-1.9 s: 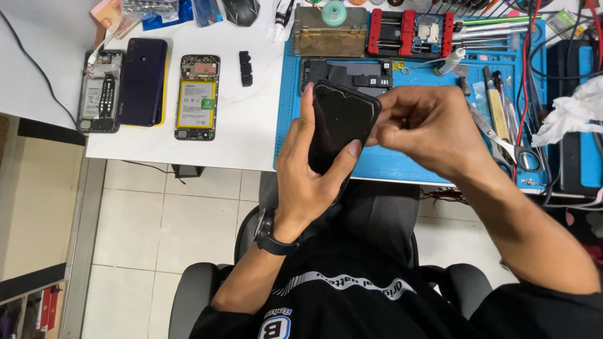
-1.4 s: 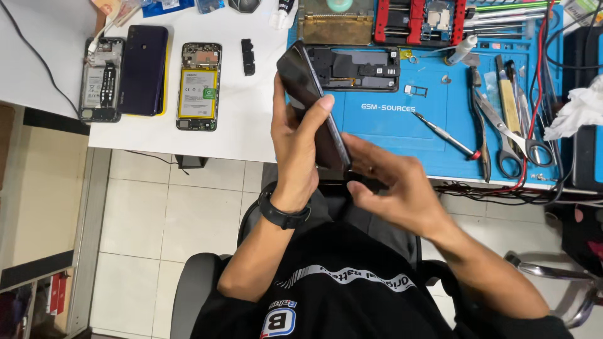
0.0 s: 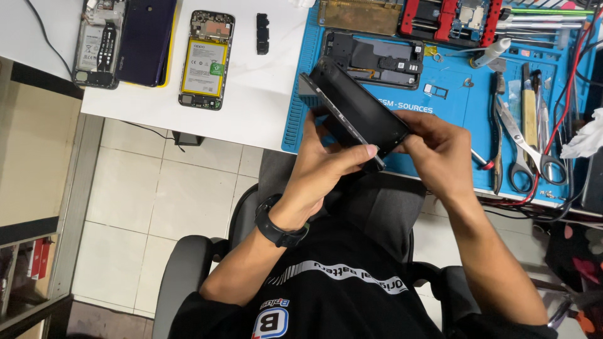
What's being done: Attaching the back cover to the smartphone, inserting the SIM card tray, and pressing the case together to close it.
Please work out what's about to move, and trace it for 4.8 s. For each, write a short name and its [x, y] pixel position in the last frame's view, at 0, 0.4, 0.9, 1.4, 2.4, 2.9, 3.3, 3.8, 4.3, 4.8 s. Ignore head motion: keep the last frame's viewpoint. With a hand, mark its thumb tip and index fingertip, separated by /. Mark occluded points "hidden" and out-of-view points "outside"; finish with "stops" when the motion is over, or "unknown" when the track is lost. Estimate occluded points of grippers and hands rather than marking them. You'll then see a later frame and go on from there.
black smartphone body with battery: [341, 121] [317, 145] [260, 102] [256, 104] [269, 100] stops
black phone back cover: [365, 106] [367, 115] [364, 117] [376, 129] [369, 121] [374, 113] stops
cream utility knife: [529, 111] [529, 111] [529, 111] [529, 111] [529, 111] [528, 101] [590, 104] [435, 173] [425, 169] [413, 167]
left hand: [378, 156]/[317, 116] [339, 181]/[334, 146] [260, 130]/[276, 103] [259, 124]/[254, 116] [350, 133]/[357, 133] [366, 124]/[372, 132] [403, 153]/[390, 125] [404, 163]/[385, 130] [405, 162]/[380, 130] [399, 160]/[374, 130]
right hand: [408, 144]/[393, 118] [427, 128]/[407, 115] [420, 130]/[414, 107] [395, 152]/[397, 147] [503, 154]/[499, 147] [524, 113]/[536, 115] [597, 102]/[591, 96] [443, 190]/[443, 172] [441, 184]/[434, 169] [432, 187]/[420, 168]

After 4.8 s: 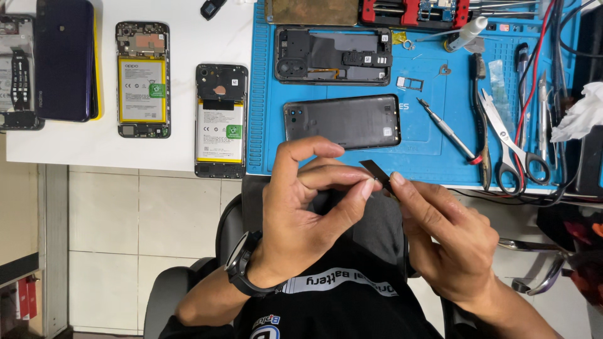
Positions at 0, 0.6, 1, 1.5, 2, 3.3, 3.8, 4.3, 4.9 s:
tiny black button strip: [375, 179] [348, 165] [347, 181] [341, 197] [344, 196] [341, 181] [348, 182] [353, 185] [347, 190]
cream utility knife: [390, 188] [412, 216] [391, 206] [388, 211] [366, 221] [360, 201] [364, 201] [391, 215] [385, 211]
left hand: [370, 193]/[337, 159] [338, 177]/[356, 147] [332, 191]/[350, 183] [332, 213]/[332, 205] [334, 218]/[330, 207] [333, 203]/[329, 192] [338, 204]/[335, 193] [344, 207]/[347, 196] [339, 219]/[353, 209]
right hand: [415, 205]/[398, 188] [385, 211]/[402, 181] [355, 184]/[370, 178] [358, 206]/[369, 179] [356, 225]/[369, 194] [352, 210]/[366, 179] [360, 217]/[378, 174] [358, 217]/[378, 188] [357, 202]/[359, 190]

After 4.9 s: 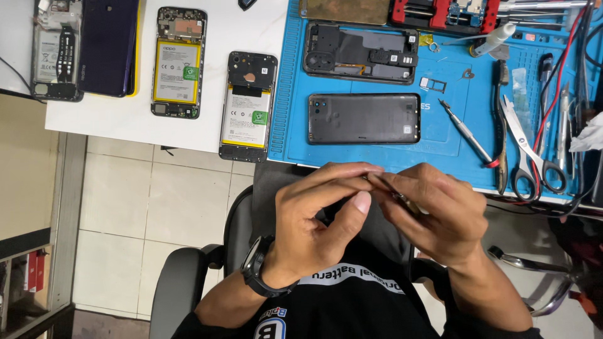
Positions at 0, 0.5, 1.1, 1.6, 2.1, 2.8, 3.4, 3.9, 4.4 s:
tiny black button strip: [370, 179] [386, 181] [393, 177] [388, 177] [382, 175] [374, 158] stops
cream utility knife: [407, 201] [442, 179] [409, 181] [400, 182] [510, 130] [567, 118] stops
left hand: [365, 200]/[377, 195] [377, 190]/[377, 185] [381, 188]/[380, 184] [380, 187]/[379, 181] [377, 176]/[376, 179] [374, 160]/[360, 166] [413, 61]/[418, 38] [418, 73]/[404, 52] [405, 91]/[400, 30]
right hand: [378, 192]/[381, 180] [416, 192]/[424, 152] [399, 201]/[422, 184] [391, 206]/[410, 188] [501, 147]/[518, 139] [442, 65]/[445, 50] [448, 58]/[450, 57] [453, 79]/[450, 67] [473, 77]/[471, 64]

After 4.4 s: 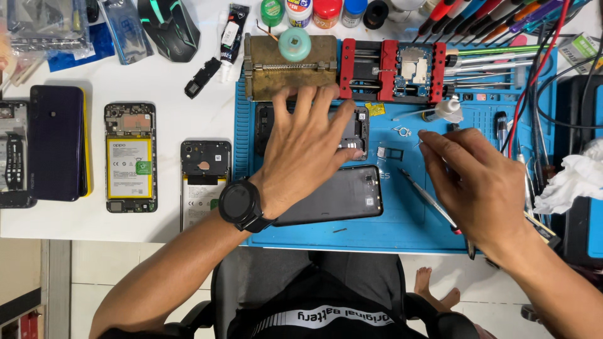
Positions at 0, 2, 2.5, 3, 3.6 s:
silver screwdriver with red cap: [430, 200] [454, 204] [499, 116] hidden hidden
black glue tube: [375, 14] [409, 64] [419, 111] [398, 50] [403, 92]
left hand: [363, 161]/[347, 109] [424, 101]/[429, 49] [424, 138]/[447, 107] [399, 92]/[396, 47] [417, 103]/[412, 69]
right hand: [425, 152]/[422, 139] [464, 221]/[469, 209] [474, 117]/[493, 106] [488, 54]/[469, 89] [407, 144]/[413, 142]

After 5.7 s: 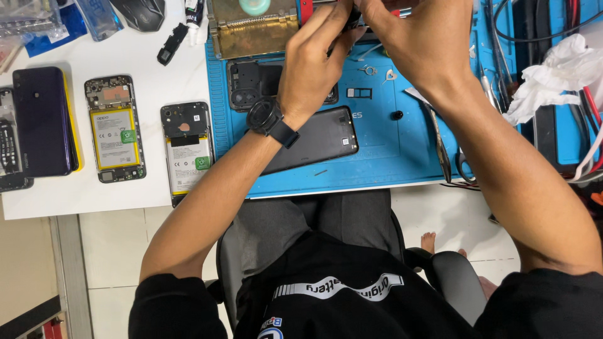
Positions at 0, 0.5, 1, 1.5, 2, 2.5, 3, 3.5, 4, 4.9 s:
silver screwdriver with red cap: hidden hidden hidden [406, 119] [391, 152] [379, 162] [394, 196] [447, 136] [421, 124] [418, 158]
black glue tube: [353, 16] [352, 16] [325, 11] [279, 46] [329, 120] [323, 131] [330, 140] hidden hidden hidden
small black glue cap: [397, 115] [397, 115] [397, 115] [390, 122] [383, 130] [375, 133] [378, 153] hidden hidden hidden
left hand: [360, 36]/[357, 1] [363, 40]/[355, 2] [346, 27]/outside [255, 48]/[246, 47] [319, 127]/[290, 100] [316, 137]/[286, 110] [311, 146]/[292, 110] unknown

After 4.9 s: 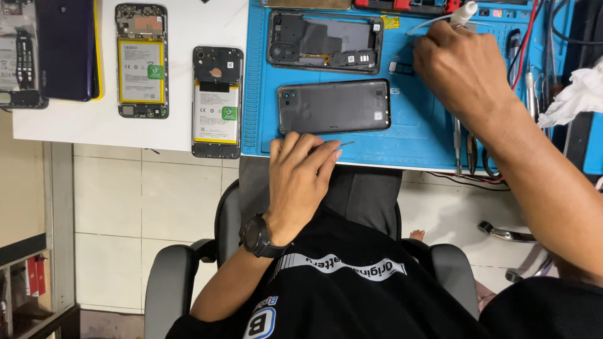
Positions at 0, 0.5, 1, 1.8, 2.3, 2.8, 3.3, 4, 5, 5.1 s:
left hand: [341, 156]/[340, 148] [333, 148]/[342, 147] [310, 165]/[333, 163] [333, 159]/[333, 148] [339, 162]/[334, 154] [344, 161]/[326, 141] [346, 159]/[327, 142] [346, 158]/[327, 150] stops
right hand: [423, 48]/[433, 59] [444, 64]/[446, 53] [418, 28]/[409, 22] [416, 30]/[408, 25] [421, 114]/[422, 115] [371, 171]/[380, 166] stops

